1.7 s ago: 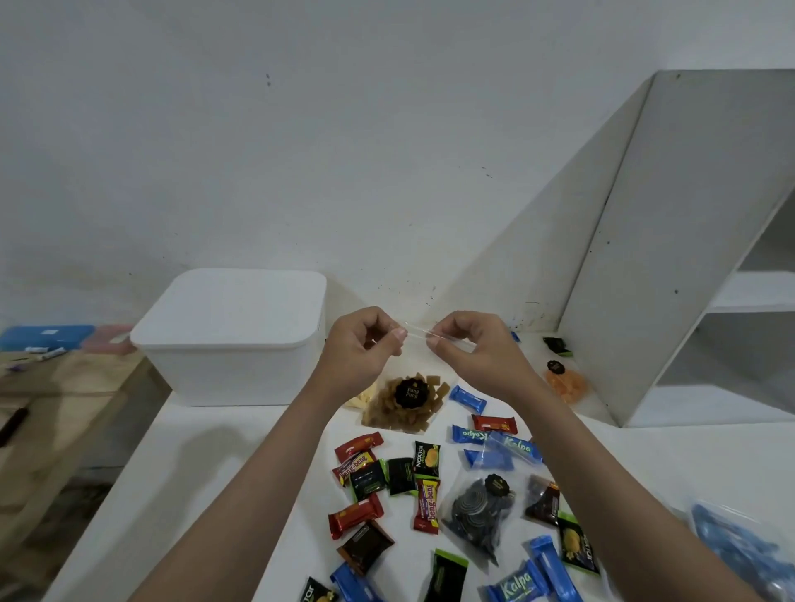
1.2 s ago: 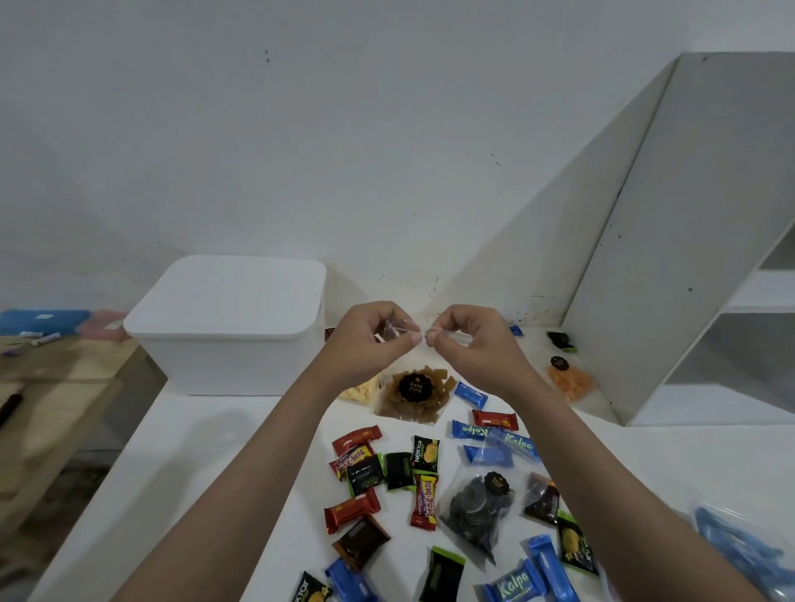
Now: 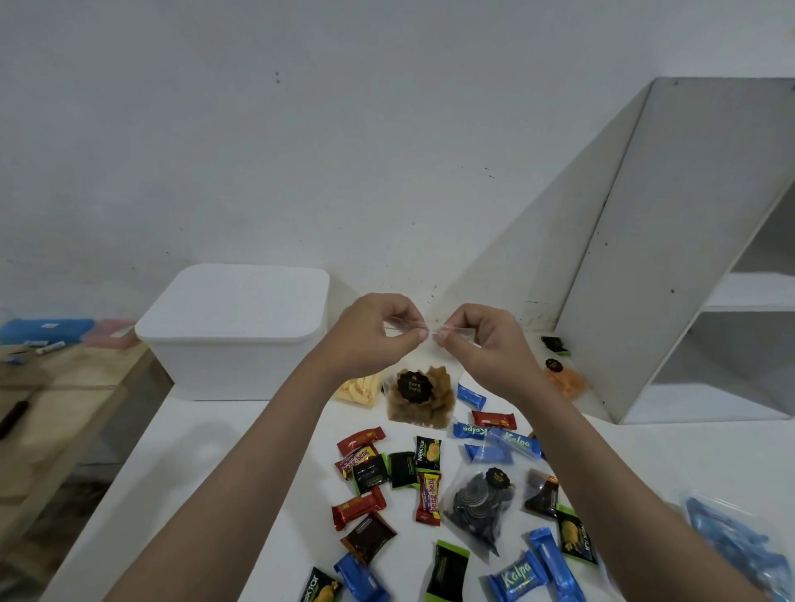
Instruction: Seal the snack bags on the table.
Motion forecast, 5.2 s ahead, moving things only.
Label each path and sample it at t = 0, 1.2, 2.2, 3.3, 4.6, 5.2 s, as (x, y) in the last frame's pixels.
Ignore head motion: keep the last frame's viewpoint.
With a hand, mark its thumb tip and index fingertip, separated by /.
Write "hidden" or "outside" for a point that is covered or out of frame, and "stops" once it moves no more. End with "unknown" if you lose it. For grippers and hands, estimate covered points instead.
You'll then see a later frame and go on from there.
clear bag of golden-brown snacks: (419, 389) (416, 390) (413, 417) (426, 439) (430, 456) (430, 456)
clear bag of yellow snack sticks: (359, 390) (359, 390) (359, 390) (359, 390) (379, 365) (395, 396)
left hand: (428, 329)/(428, 332) (409, 335)/(406, 343) (413, 341)/(399, 354) (440, 474)/(416, 415) (383, 391)/(356, 367) (370, 328)/(373, 336)
right hand: (436, 330)/(440, 339) (436, 333)/(436, 340) (429, 371)/(434, 380) (460, 402)/(451, 409) (392, 369)/(398, 370) (413, 400)/(414, 390)

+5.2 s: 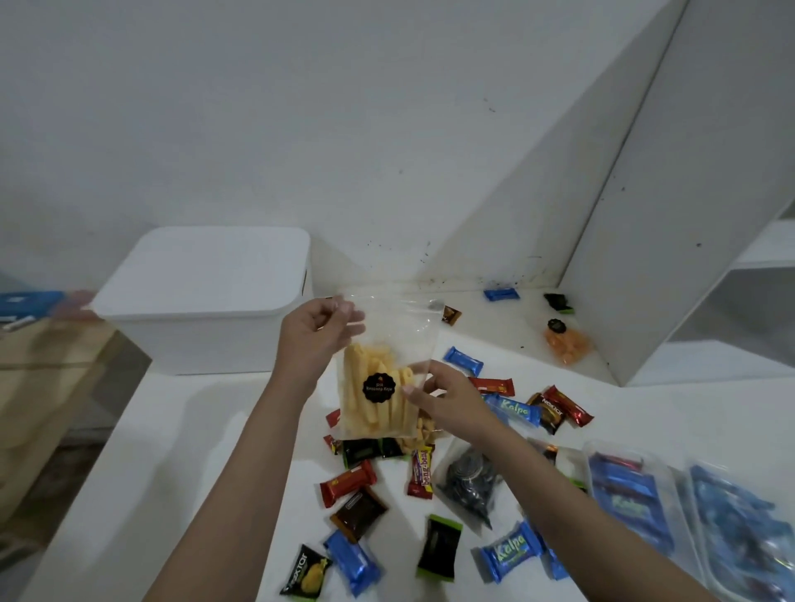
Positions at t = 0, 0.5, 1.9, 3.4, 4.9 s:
clear bag of yellow snack sticks: (379, 379) (378, 386) (362, 409) (364, 422) (383, 421)
left hand: (348, 303)/(352, 311) (380, 308)/(379, 318) (375, 321)/(379, 332) (375, 338)/(378, 347) (377, 345)/(377, 352)
right hand: (401, 380)/(402, 368) (411, 321)/(429, 288) (391, 326)/(396, 339) (385, 341)/(387, 350) (388, 354)/(392, 354)

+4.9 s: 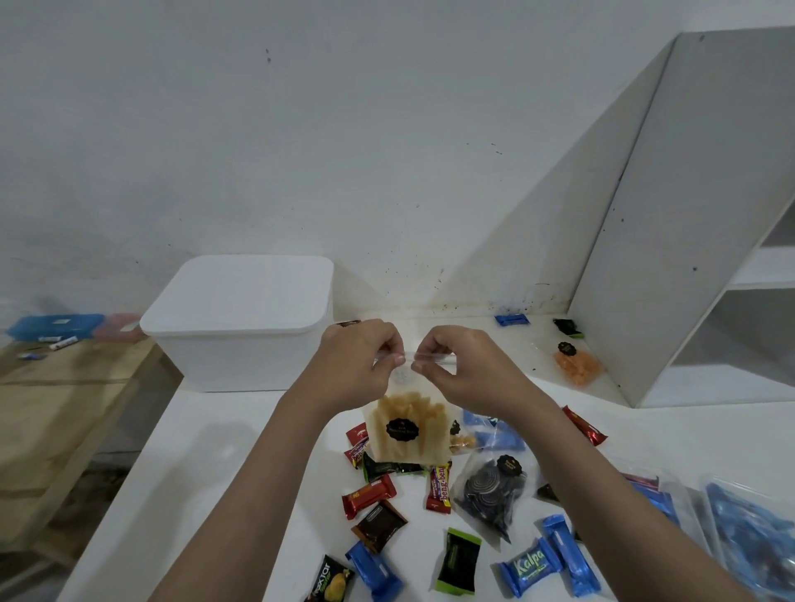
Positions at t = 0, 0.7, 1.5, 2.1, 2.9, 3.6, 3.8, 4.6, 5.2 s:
clear bag of yellow snack sticks: (407, 420) (408, 424) (405, 424) (392, 425) (402, 422) (393, 429) (392, 419) (403, 430) (407, 421)
left hand: (402, 352)/(402, 357) (384, 356)/(395, 357) (396, 359)/(403, 358) (394, 356)/(395, 361) (398, 353)/(399, 357) (392, 362)/(390, 364) (383, 354)/(382, 359) (406, 363)/(407, 365) (407, 361)/(407, 365)
right hand: (412, 360)/(415, 360) (412, 359)/(414, 362) (417, 362)/(418, 365) (407, 362)/(403, 363) (409, 354)/(409, 358) (399, 363)/(397, 364) (413, 358)/(416, 363) stops

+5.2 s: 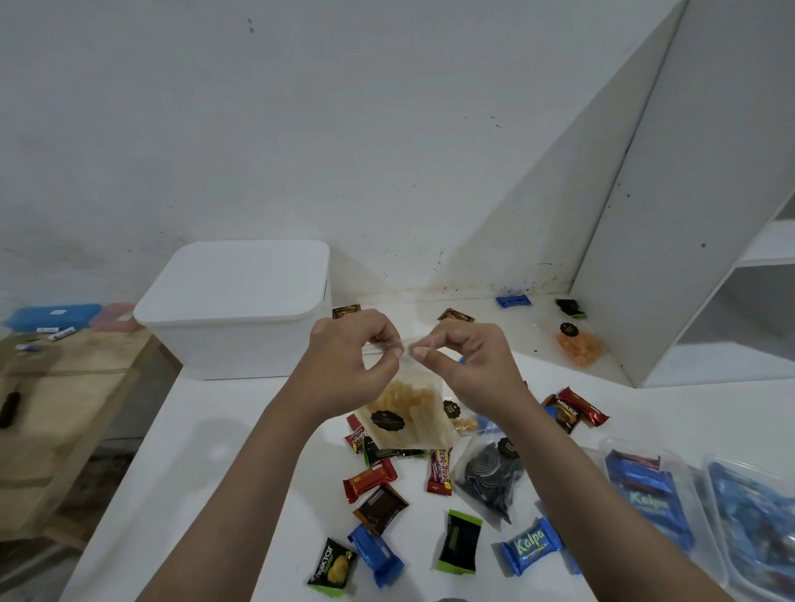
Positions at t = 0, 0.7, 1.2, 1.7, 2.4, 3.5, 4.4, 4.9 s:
clear bag of yellow snack sticks: (402, 408) (399, 428) (425, 425) (427, 416) (410, 394) (388, 407) stops
clear bag of orange snacks: (578, 343) (578, 343) (578, 343) (578, 343) (578, 343) (565, 340) (441, 361) (348, 367)
left hand: (402, 347)/(402, 352) (420, 360)/(416, 345) (431, 369)/(424, 379) (411, 370)/(415, 381) (430, 404)/(393, 371) (548, 315)/(538, 314) (428, 305)/(437, 308) (353, 291)/(355, 300)
right hand: (413, 348)/(413, 354) (436, 383)/(437, 394) (427, 392)/(427, 399) (442, 376)/(432, 388) (488, 354)/(482, 354) (570, 331)/(577, 332) (450, 311)/(451, 305) (377, 300)/(375, 304)

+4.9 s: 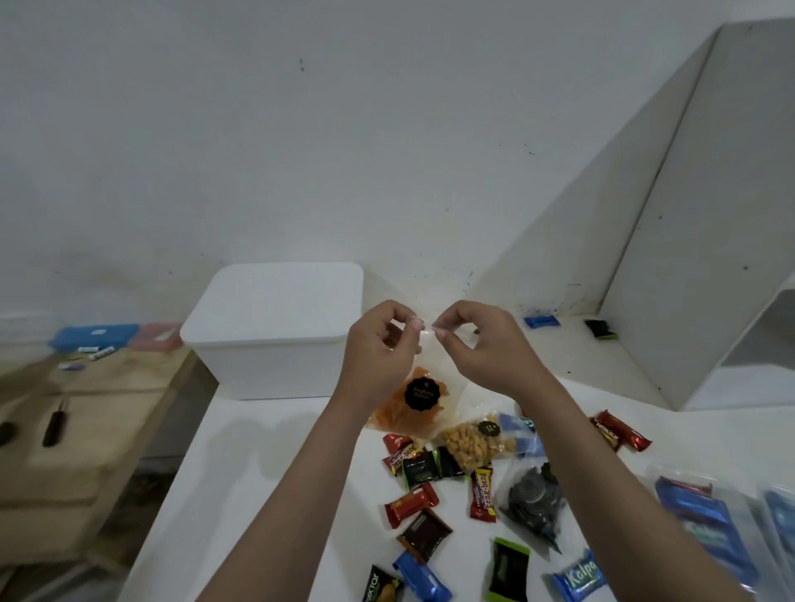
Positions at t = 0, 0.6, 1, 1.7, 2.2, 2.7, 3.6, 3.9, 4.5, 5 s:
clear bag of orange snacks: (414, 393) (418, 392) (414, 395) (415, 398) (412, 401) (405, 393) (410, 393) (402, 392) (397, 390) (397, 387)
left hand: (414, 318)/(418, 327) (425, 319)/(426, 325) (418, 327)/(420, 334) (414, 318)/(414, 327) (414, 320)/(416, 326) (409, 318)/(410, 326) (414, 322)/(418, 330) (390, 326)/(395, 333) (406, 338)/(406, 343) (396, 330)/(398, 339)
right hand: (437, 327)/(434, 331) (434, 320)/(441, 334) (429, 327)/(432, 337) (436, 322)/(436, 330) (427, 321)/(427, 327) (423, 318)/(424, 322) (424, 319)/(429, 325) (428, 326)/(430, 329) (413, 337)/(415, 342) (416, 329)/(424, 335)

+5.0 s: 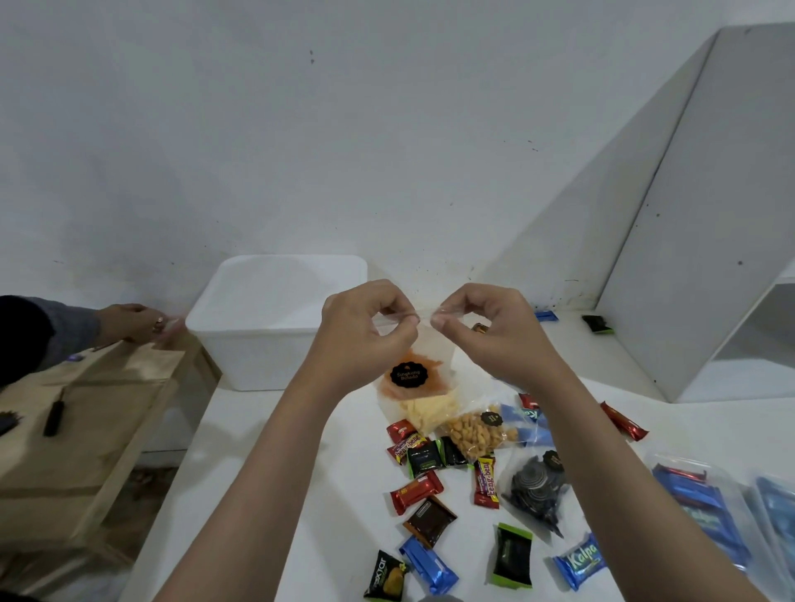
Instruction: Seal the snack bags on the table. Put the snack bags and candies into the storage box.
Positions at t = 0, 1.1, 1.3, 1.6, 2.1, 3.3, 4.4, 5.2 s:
clear bag of orange snacks: (415, 371) (419, 382) (418, 366) (392, 413) (429, 398) (528, 409) (541, 401) (541, 401)
left hand: (412, 316)/(415, 325) (422, 317)/(420, 327) (401, 324)/(400, 323) (413, 349)/(411, 315) (435, 348)/(430, 357) (541, 400)/(518, 380) (328, 338)/(311, 328) (234, 298)/(197, 299)
right hand: (431, 316)/(438, 323) (433, 319)/(436, 327) (445, 319)/(443, 319) (431, 350)/(424, 364) (431, 377)/(437, 378) (583, 357)/(576, 365) (413, 323)/(428, 317) (340, 288)/(350, 303)

